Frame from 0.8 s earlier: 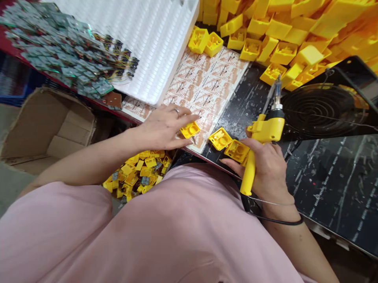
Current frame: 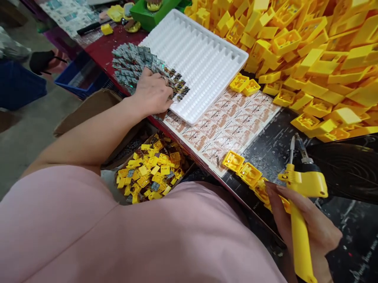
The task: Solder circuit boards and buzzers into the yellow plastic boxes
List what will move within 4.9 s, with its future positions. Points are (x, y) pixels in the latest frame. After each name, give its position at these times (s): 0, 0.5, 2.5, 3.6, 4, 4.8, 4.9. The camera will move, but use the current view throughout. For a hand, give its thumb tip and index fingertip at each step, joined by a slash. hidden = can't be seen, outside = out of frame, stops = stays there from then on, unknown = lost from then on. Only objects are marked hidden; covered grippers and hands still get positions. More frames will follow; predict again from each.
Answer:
yellow soldering gun: (305, 184) (295, 176) (299, 214) (282, 208) (267, 201) stops
yellow plastic box: (282, 204) hidden hidden (293, 207) stops
right hand: (264, 184)/(270, 184) (264, 182)/(273, 172) (304, 223)/(333, 215) (277, 221)/(283, 228) (264, 216)/(280, 211) (265, 214)/(280, 225) (262, 214)/(277, 225)

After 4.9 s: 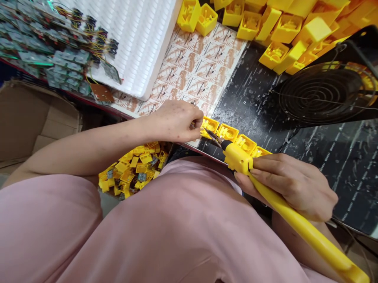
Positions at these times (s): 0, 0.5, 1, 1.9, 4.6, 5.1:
yellow soldering gun: (238, 158) (241, 160) (243, 156) (249, 150) (306, 165) (264, 159)
left hand: (196, 129)/(192, 129) (194, 129)/(192, 129) (194, 126)/(192, 128) (201, 115)/(201, 118) (213, 120)/(213, 124) (215, 124)/(212, 125)

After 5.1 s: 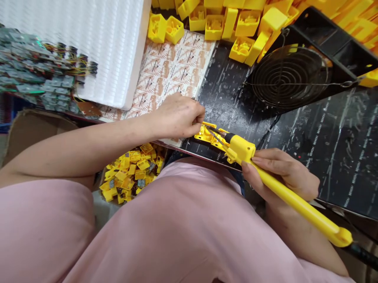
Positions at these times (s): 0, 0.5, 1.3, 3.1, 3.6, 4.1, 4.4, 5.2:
yellow soldering gun: (240, 150) (254, 149) (268, 146) (232, 160) (262, 156) (299, 142) (255, 128) (234, 122)
yellow plastic box: (186, 128) (186, 128) (186, 128) hidden hidden (191, 133) (150, 140) hidden
yellow plastic box: (206, 132) (206, 132) (206, 132) (206, 132) (206, 132) (206, 132) (166, 141) hidden
yellow plastic box: (240, 150) (240, 150) (240, 150) (240, 150) (240, 150) (240, 150) (234, 152) (220, 142)
green circuit board with buzzer: (182, 132) (182, 132) (182, 132) hidden hidden (188, 138) (137, 141) hidden
left hand: (195, 123)/(194, 124) (196, 123)/(195, 124) (170, 91)/(172, 94) (196, 130)/(194, 133) (196, 130)/(194, 132) (202, 142)/(208, 116) (158, 147)/(169, 138) (60, 26)/(71, 37)
right hand: (241, 160)/(249, 161) (246, 160)/(256, 163) (258, 165)/(296, 138) (233, 174)/(242, 176) (262, 175)/(267, 164) (262, 163)/(288, 146) (225, 152)/(231, 139) (214, 142)/(216, 132)

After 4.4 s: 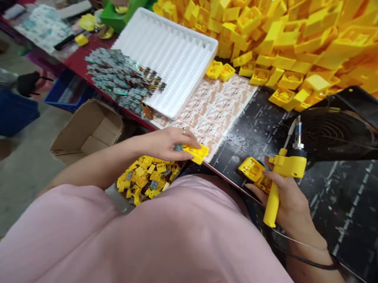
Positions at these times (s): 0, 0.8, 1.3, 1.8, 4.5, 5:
yellow soldering gun: (288, 166) (267, 154) (271, 151) (280, 156) (281, 205) (275, 203)
yellow plastic box: (265, 182) (251, 169) (252, 168) (259, 174) (269, 178) (269, 178)
green circuit board with buzzer: hidden (149, 87) (187, 119) (224, 150) hidden hidden
left hand: (193, 157)/(202, 152) (161, 63)/(160, 68) (229, 129)/(229, 110) (231, 138)/(226, 132) (234, 157)/(227, 158) (237, 157)/(228, 157)
right hand: (250, 180)/(261, 169) (241, 167)/(246, 159) (238, 168)/(246, 157) (239, 176)/(254, 161) (288, 223)/(294, 223) (275, 217)/(291, 225)

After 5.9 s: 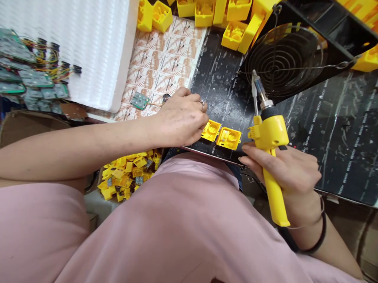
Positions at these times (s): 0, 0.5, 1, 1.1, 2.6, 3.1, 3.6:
yellow soldering gun: (269, 133) (265, 125) (303, 147) (320, 154) (262, 160) hidden hidden
left hand: (200, 126)/(193, 129) (200, 132)/(207, 123) (200, 123)/(200, 126) (201, 124)/(200, 129) (199, 126)/(195, 129) (200, 127)/(194, 129) (201, 129)/(199, 127)
right hand: (241, 155)/(241, 148) (230, 151)/(242, 142) (295, 157)/(340, 130) outside/(350, 138) (273, 181)/(268, 179) unknown

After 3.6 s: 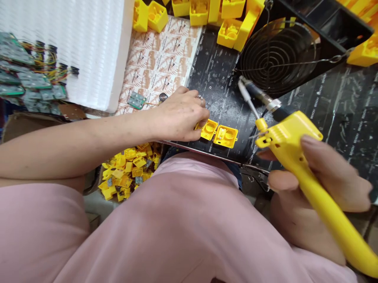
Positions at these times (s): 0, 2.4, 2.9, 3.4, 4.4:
yellow soldering gun: hidden (243, 156) (248, 147) (245, 152) (240, 163)
yellow plastic box: (207, 130) (204, 107) stops
green circuit board with buzzer: (136, 101) (136, 101) (136, 101) (136, 101) (142, 107)
left hand: (198, 128)/(197, 126) (193, 125)/(189, 127) (180, 96)/(179, 99) (169, 124)/(172, 125) (190, 129)/(188, 134)

